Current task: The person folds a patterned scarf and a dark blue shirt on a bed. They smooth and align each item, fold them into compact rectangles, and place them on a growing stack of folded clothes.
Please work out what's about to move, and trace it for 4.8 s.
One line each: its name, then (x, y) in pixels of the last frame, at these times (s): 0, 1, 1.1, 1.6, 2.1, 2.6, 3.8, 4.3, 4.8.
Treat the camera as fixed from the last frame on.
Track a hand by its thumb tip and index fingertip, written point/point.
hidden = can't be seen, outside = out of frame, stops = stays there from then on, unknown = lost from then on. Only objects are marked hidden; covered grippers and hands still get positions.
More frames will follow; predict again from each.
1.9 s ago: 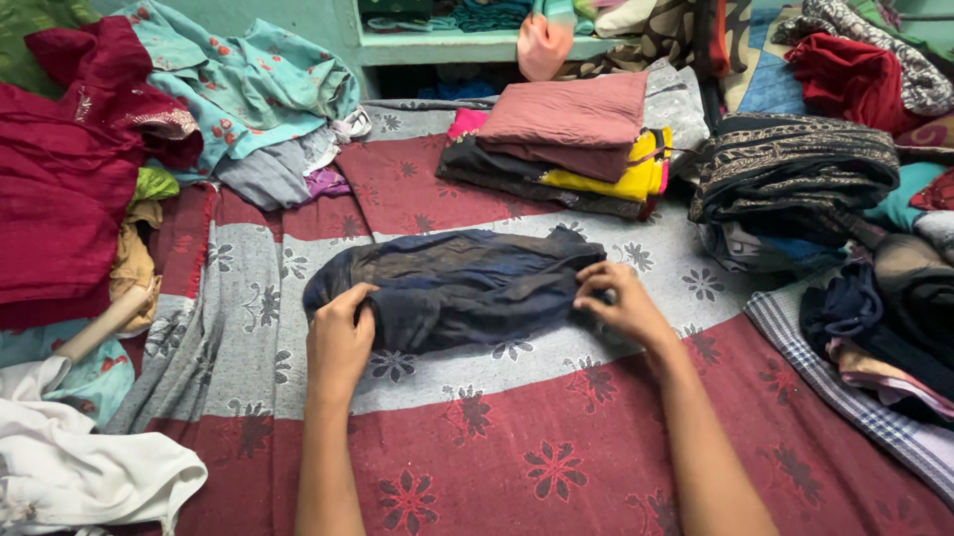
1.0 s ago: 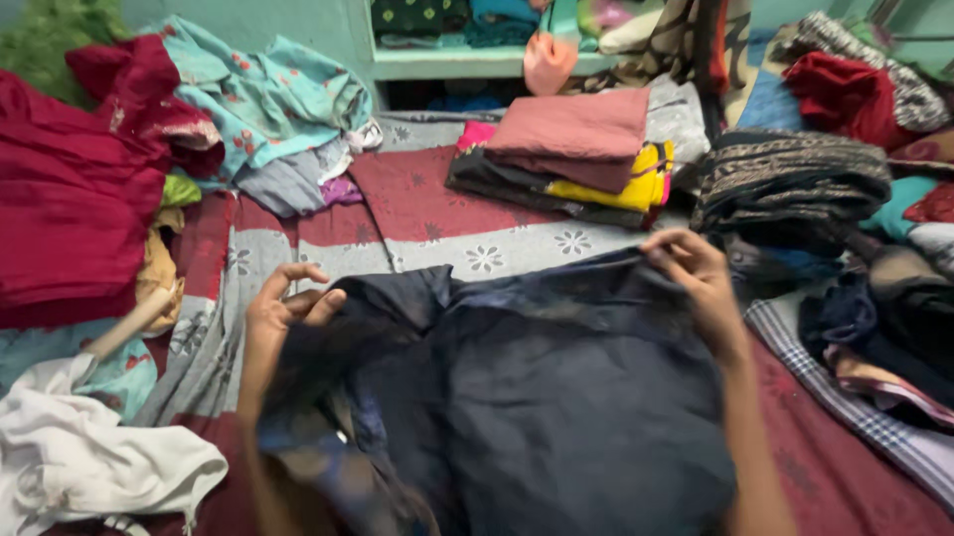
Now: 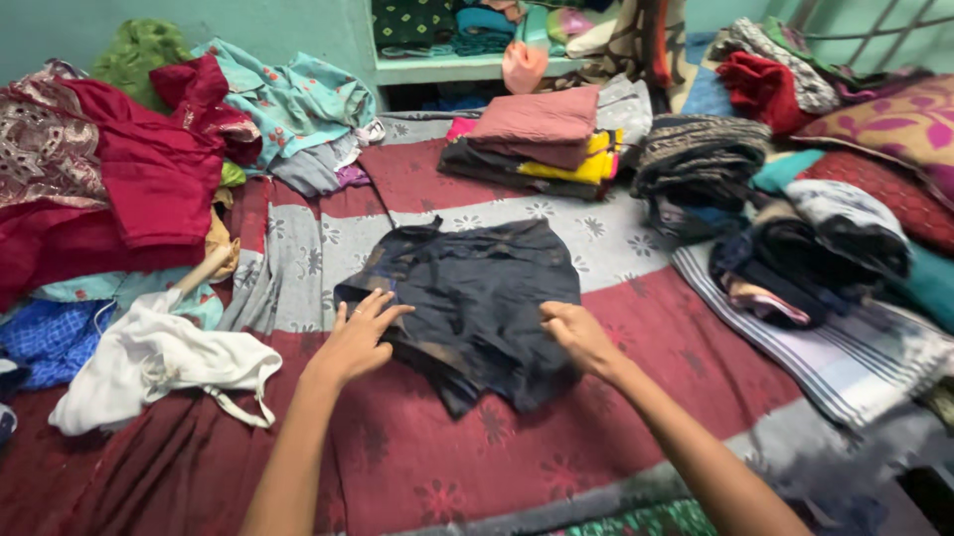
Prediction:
dark blue patterned shirt: (470, 305) (452, 294) (450, 291) (457, 292) (473, 317) (477, 322) (473, 318) (468, 313) (474, 320)
left hand: (381, 345)/(404, 311) (359, 332)/(348, 300) (350, 339)/(341, 300) (409, 367)/(434, 344) (417, 412)/(422, 412) (433, 407)/(439, 389) (405, 329)/(390, 326) (414, 326)/(394, 315) (458, 392)/(429, 343)
right hand: (544, 324)/(552, 328) (574, 294)/(569, 269) (576, 301)/(572, 270) (574, 313)/(573, 298) (589, 346)/(581, 330) (610, 359)/(601, 350) (592, 290)/(589, 282) (589, 298)/(586, 287) (448, 358)/(444, 332)

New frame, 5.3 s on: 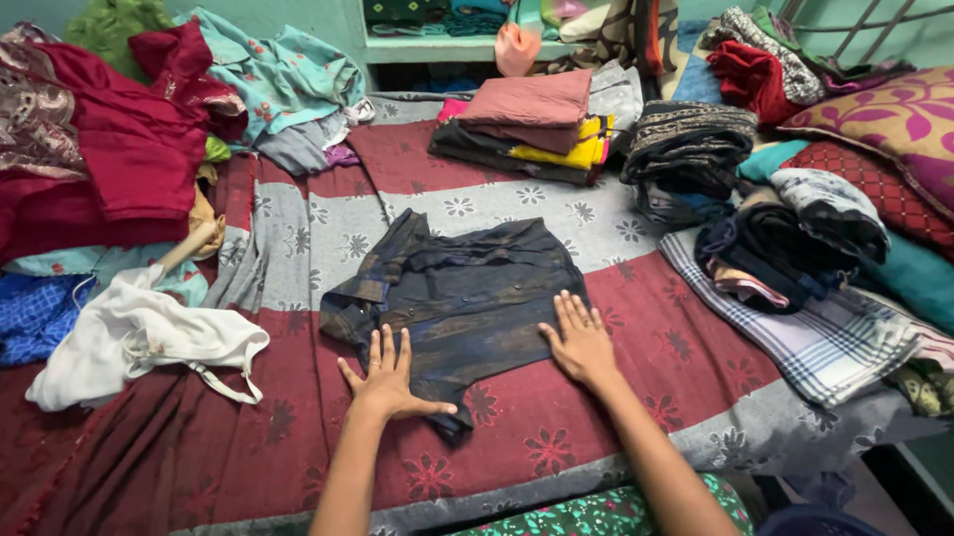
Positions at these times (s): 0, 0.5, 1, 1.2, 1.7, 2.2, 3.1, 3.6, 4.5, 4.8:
left hand: (451, 418)/(398, 330) (443, 421)/(402, 335) (444, 430)/(400, 333) (447, 412)/(409, 335) (404, 376)/(390, 340) (440, 413)/(417, 392) (425, 416)/(413, 428) (431, 419)/(420, 426) (432, 429)/(421, 437) (312, 319)/(314, 328)
right hand: (537, 330)/(554, 296) (414, 367)/(416, 328) (553, 328)/(567, 295) (541, 319)/(558, 288) (513, 345)/(521, 311) (559, 335)/(568, 305) (559, 336)/(568, 302) (555, 342)/(565, 305) (553, 357)/(570, 314) (550, 364)/(566, 319)

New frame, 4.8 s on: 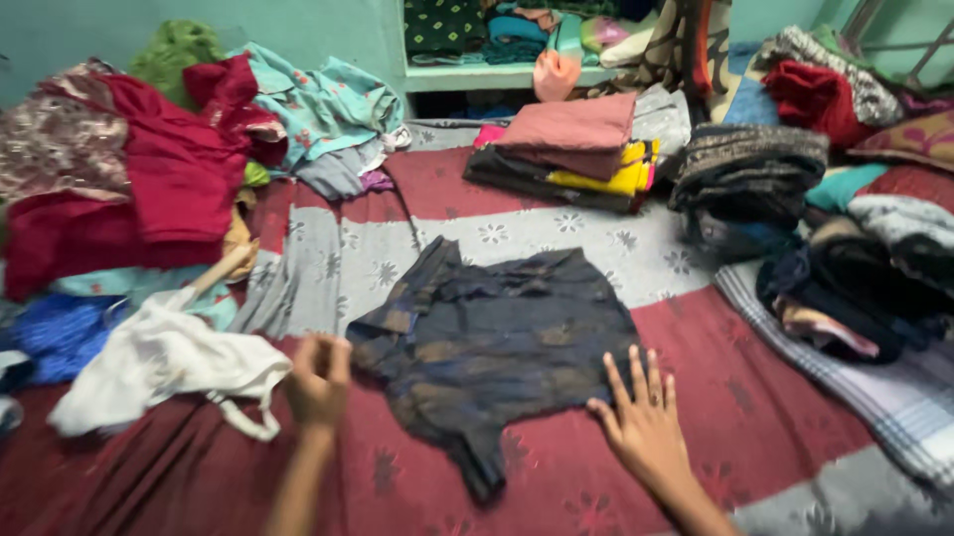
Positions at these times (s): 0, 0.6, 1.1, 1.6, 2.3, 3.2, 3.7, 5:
dark blue patterned shirt: (495, 342) (498, 338) (499, 341) (497, 340) (494, 338) (501, 342) (501, 342) (516, 344)
left hand: (347, 345)/(349, 355) (369, 332)/(366, 339) (377, 348)/(369, 351) (373, 348)/(366, 353) (366, 351)/(362, 352) (451, 435)/(437, 432) (469, 488)/(458, 479) (410, 341)/(416, 310)
right hand: (592, 405)/(609, 356) (587, 404)/(604, 356) (593, 410)/(611, 361) (593, 410)/(614, 360) (580, 415)/(605, 360) (555, 420)/(550, 371) (464, 372)/(449, 350) (582, 299)/(577, 278)

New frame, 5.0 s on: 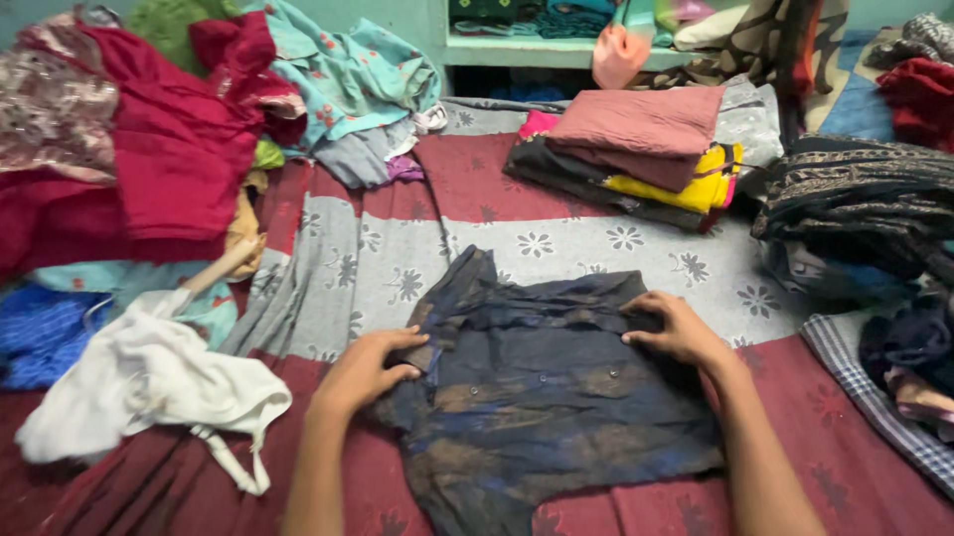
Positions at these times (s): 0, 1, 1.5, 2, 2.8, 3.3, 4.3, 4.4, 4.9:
left hand: (414, 372)/(423, 335) (390, 334)/(403, 335) (393, 355)/(403, 348) (421, 336)/(409, 351) (456, 360)/(410, 302) (453, 379)/(410, 305) (457, 392)/(408, 306) (457, 391)/(409, 304) (465, 391)/(414, 302)
right hand: (623, 337)/(619, 308) (610, 333)/(611, 300) (658, 341)/(647, 333) (682, 351)/(657, 349) (643, 366)/(652, 310) (442, 332)/(456, 283) (493, 339)/(508, 298) (448, 363)/(456, 313) (627, 331)/(640, 298)

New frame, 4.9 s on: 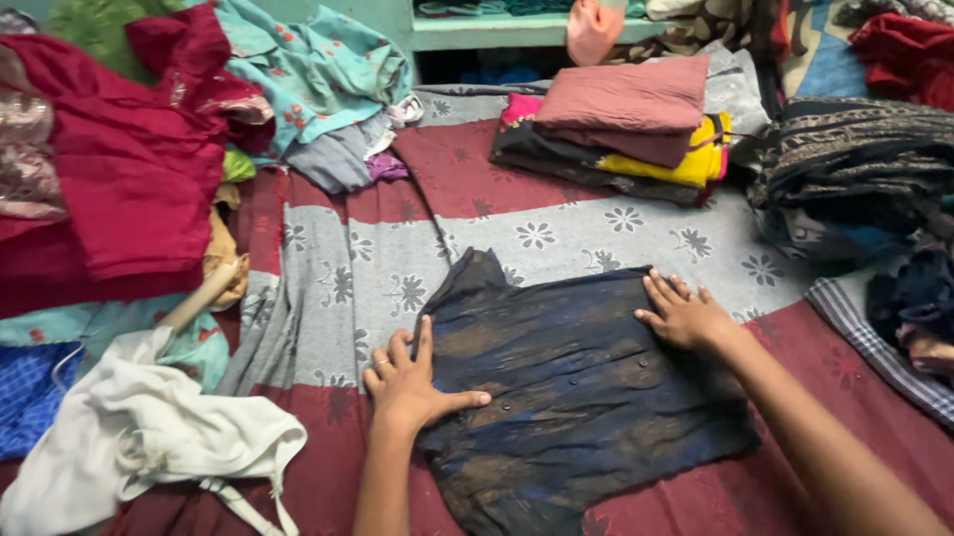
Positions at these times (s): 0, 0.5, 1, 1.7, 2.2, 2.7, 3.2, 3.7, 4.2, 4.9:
dark blue patterned shirt: (574, 387) (575, 387) (575, 390) (580, 376) (580, 372) (578, 376) (579, 370) (554, 385) stops
left hand: (488, 404)/(421, 316) (485, 356)/(476, 345) (487, 363)/(474, 344) (495, 385)/(504, 341) (501, 383)/(508, 340) (505, 390)/(506, 357) (499, 376)/(508, 334) (495, 378)/(497, 340) (345, 376)/(313, 396) (376, 426)/(354, 434)
right hand: (640, 317)/(649, 281) (464, 255)/(474, 246) (477, 253)/(480, 244) (443, 239)/(437, 225) (433, 241)/(431, 227) (439, 331)/(427, 294) (403, 257)/(391, 227) (478, 261)/(463, 228) (741, 285)/(727, 306) (680, 348)/(706, 347)

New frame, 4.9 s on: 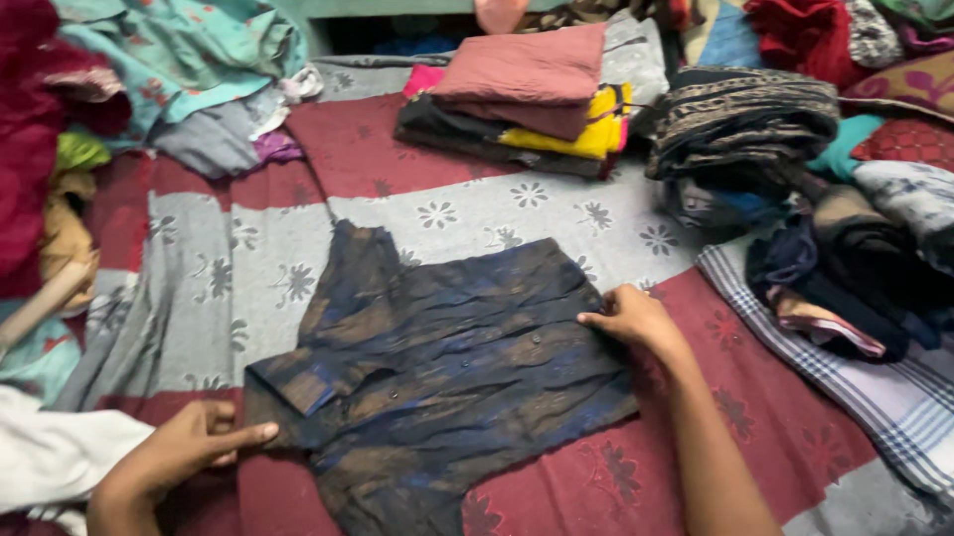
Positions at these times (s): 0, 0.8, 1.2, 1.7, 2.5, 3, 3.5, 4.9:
dark blue patterned shirt: (455, 372) (457, 381) (454, 382) (458, 382) (394, 248) (417, 376) (426, 342) (422, 344)
left hand: (268, 430)/(245, 441) (297, 412)/(247, 437) (290, 423)/(249, 357) (300, 440)/(309, 378) (180, 343)/(185, 322) (218, 464)/(224, 419) (339, 283)/(320, 279) (349, 357)/(338, 312)
right hand: (582, 320)/(608, 315) (580, 305)/(581, 309) (593, 317)/(587, 282) (603, 343)/(584, 314) (634, 229)/(610, 215) (618, 332)/(598, 319) (537, 282)/(532, 275) (487, 269)/(483, 251)

